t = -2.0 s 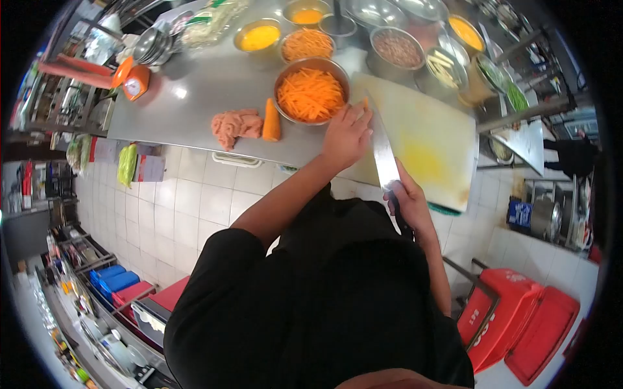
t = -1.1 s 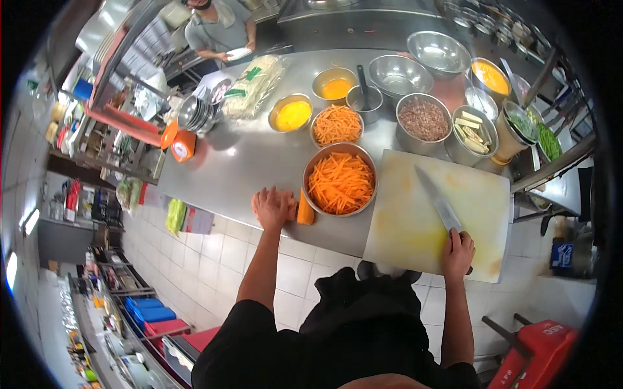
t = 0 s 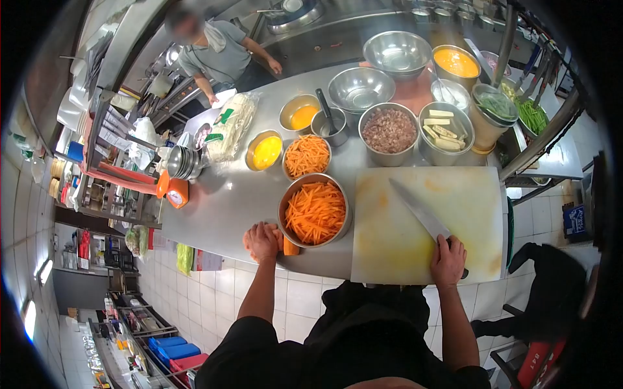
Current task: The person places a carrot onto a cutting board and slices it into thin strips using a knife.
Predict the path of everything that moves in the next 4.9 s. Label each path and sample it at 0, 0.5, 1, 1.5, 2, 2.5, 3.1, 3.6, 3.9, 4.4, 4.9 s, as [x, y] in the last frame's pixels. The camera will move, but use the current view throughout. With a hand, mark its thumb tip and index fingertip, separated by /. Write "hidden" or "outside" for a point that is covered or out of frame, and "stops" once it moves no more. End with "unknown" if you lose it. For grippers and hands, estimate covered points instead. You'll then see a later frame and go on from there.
chef's knife with black handle: [428, 221] [429, 220] [428, 220] [428, 220] [428, 221] [424, 223] [423, 227] [425, 226] [427, 230] [460, 266] [468, 272]
peeled carrot: [290, 245] [290, 245] [290, 245] [290, 245] [290, 245] [290, 245] [284, 238] [286, 273] [330, 283] [394, 272] [396, 254]
left hand: [266, 228]/[262, 224] [267, 228]/[262, 224] [267, 228]/[262, 224] [267, 228]/[262, 224] [268, 229]/[262, 224] [279, 240]/[269, 230] [292, 247]/[280, 232] [281, 277]/[281, 268] [319, 285]/[325, 277] [380, 269]/[382, 263] [388, 250]/[376, 239]
right hand: [440, 247]/[443, 236] [439, 247]/[443, 236] [439, 246]/[442, 236] [439, 246]/[443, 236] [439, 248]/[442, 236] [437, 246]/[439, 235] [436, 247]/[437, 237] [437, 247]/[438, 236] [444, 255]/[444, 242] [466, 289]/[468, 277] [476, 287]/[473, 279]

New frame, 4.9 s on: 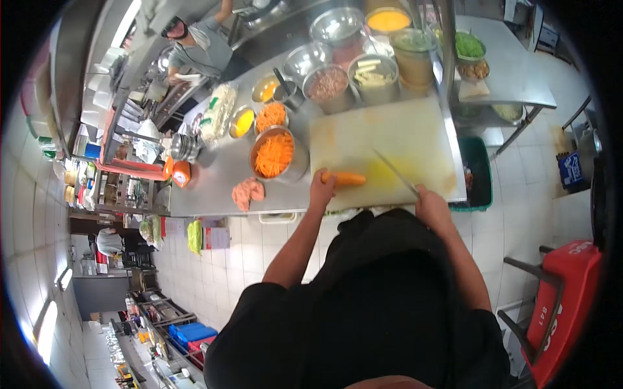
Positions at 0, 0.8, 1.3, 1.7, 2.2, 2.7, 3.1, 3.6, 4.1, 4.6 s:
chef's knife with black handle: [404, 180] [398, 157] [304, 165] [304, 165] [304, 165] [304, 165] [304, 165] [304, 165] [396, 158] [397, 186]
peeled carrot: [343, 179] [347, 174] [349, 175] [349, 175] [348, 175] [348, 176] [348, 176] [347, 175] [347, 175] [357, 177]
left hand: [334, 175]/[326, 170] [338, 170]/[331, 161] [338, 173]/[332, 162] [339, 173]/[333, 162] [338, 172]/[330, 162] [337, 173]/[330, 162] [337, 173]/[330, 162] [336, 173]/[329, 162] [338, 173]/[332, 162] [348, 175]/[342, 162]
right hand: [422, 200]/[420, 193] [414, 177]/[411, 167] [401, 323]/[277, 236] [180, 171]/[165, 162] outside outside [274, 281]/[237, 256] [373, 336]/[363, 331] [420, 185]/[420, 172] [412, 206]/[416, 198]

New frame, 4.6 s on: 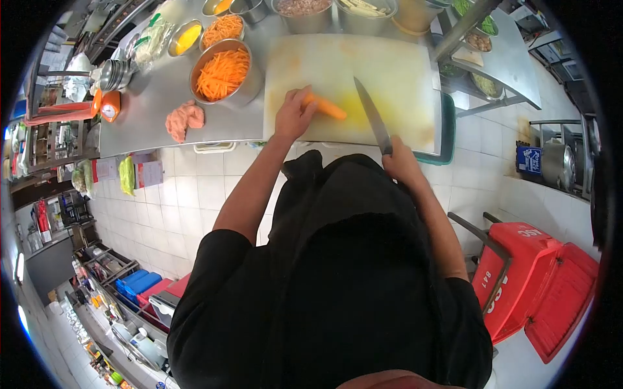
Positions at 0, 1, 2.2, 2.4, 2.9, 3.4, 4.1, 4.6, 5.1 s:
chef's knife with black handle: [378, 126] [346, 116] [345, 118] [343, 116] [341, 111] [339, 114] [338, 113] stops
right hand: [386, 150]/[390, 142] [367, 150]/[371, 146] [370, 150]/[370, 142] [371, 148]/[371, 140] [363, 142]/[365, 138] [361, 144]/[364, 140] [364, 143]/[366, 139] [362, 144]/[362, 138] [351, 140]/[354, 136]

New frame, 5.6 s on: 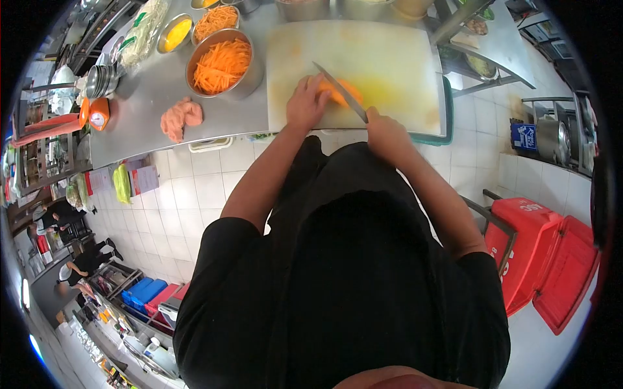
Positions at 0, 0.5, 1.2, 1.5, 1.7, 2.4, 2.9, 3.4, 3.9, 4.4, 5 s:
chef's knife with black handle: [349, 100] [347, 97] [345, 97] [346, 99] [342, 96] [343, 97] [338, 96] [341, 97] [338, 98] [395, 94] [394, 94]
peeled carrot: [331, 92] [330, 91] [328, 91] [327, 90] [328, 90] [325, 91] [326, 91] [324, 91] [322, 90] [297, 70] [300, 64]
left hand: [328, 94]/[321, 75] [328, 94]/[320, 74] [327, 95]/[320, 75] [328, 94]/[319, 73] [328, 93]/[319, 72] [326, 95]/[319, 77] [326, 94]/[320, 77] [325, 94]/[318, 77] [324, 94]/[318, 79] [296, 67]/[293, 57] [346, 98]/[349, 80]
right hand: [374, 127]/[373, 121] [369, 126]/[369, 120] [366, 125]/[365, 119] [364, 123]/[369, 118] [357, 123]/[361, 119] [365, 124]/[366, 117] [356, 124]/[356, 118] [365, 124]/[364, 117] [351, 122]/[354, 117] [405, 124]/[409, 120] [405, 126]/[408, 121]

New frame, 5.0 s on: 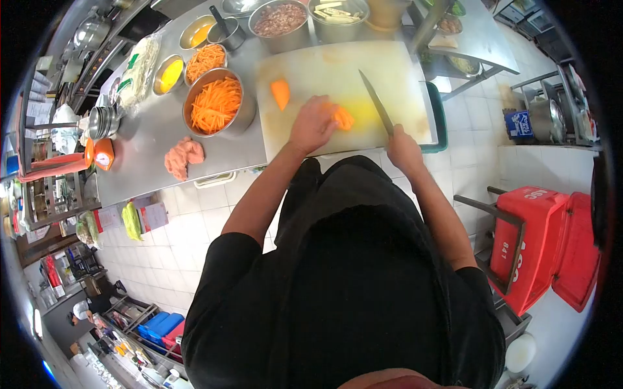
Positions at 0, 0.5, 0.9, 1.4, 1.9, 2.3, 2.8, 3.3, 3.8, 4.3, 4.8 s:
chef's knife with black handle: [381, 111] [381, 110] [379, 110] [379, 112] [370, 119] [355, 119] [350, 115] [347, 114] [345, 112] [342, 114] [348, 113]
left hand: [335, 123]/[335, 106] [344, 128]/[344, 111] [347, 134]/[345, 111] [348, 132]/[344, 112] [351, 138]/[349, 117] [334, 136]/[336, 123] stops
right hand: [395, 141]/[397, 136] [396, 142]/[398, 137] [396, 141]/[398, 137] [392, 139]/[397, 136] [386, 147]/[387, 129] [378, 144]/[365, 116] [376, 140]/[362, 113] [375, 147]/[359, 118] [371, 146]/[357, 117] [368, 145]/[353, 114] [376, 137]/[356, 108]

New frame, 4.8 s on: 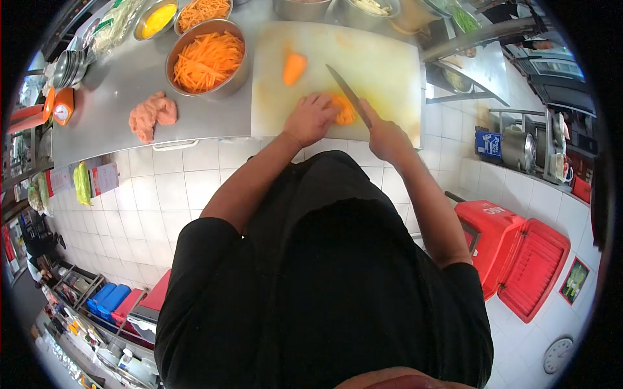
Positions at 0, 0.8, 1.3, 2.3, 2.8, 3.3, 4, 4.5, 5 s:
chef's knife with black handle: [355, 103] [349, 101] [361, 100] [364, 103] [351, 105] [345, 100] [350, 104] [342, 102] [341, 101]
right hand: [378, 134]/[366, 100] [367, 139]/[359, 105] [375, 139]/[372, 105] [384, 135]/[375, 103] [371, 141]/[363, 107] [364, 144]/[357, 110] [370, 140]/[359, 101] [358, 146]/[353, 107] [360, 140]/[353, 102]

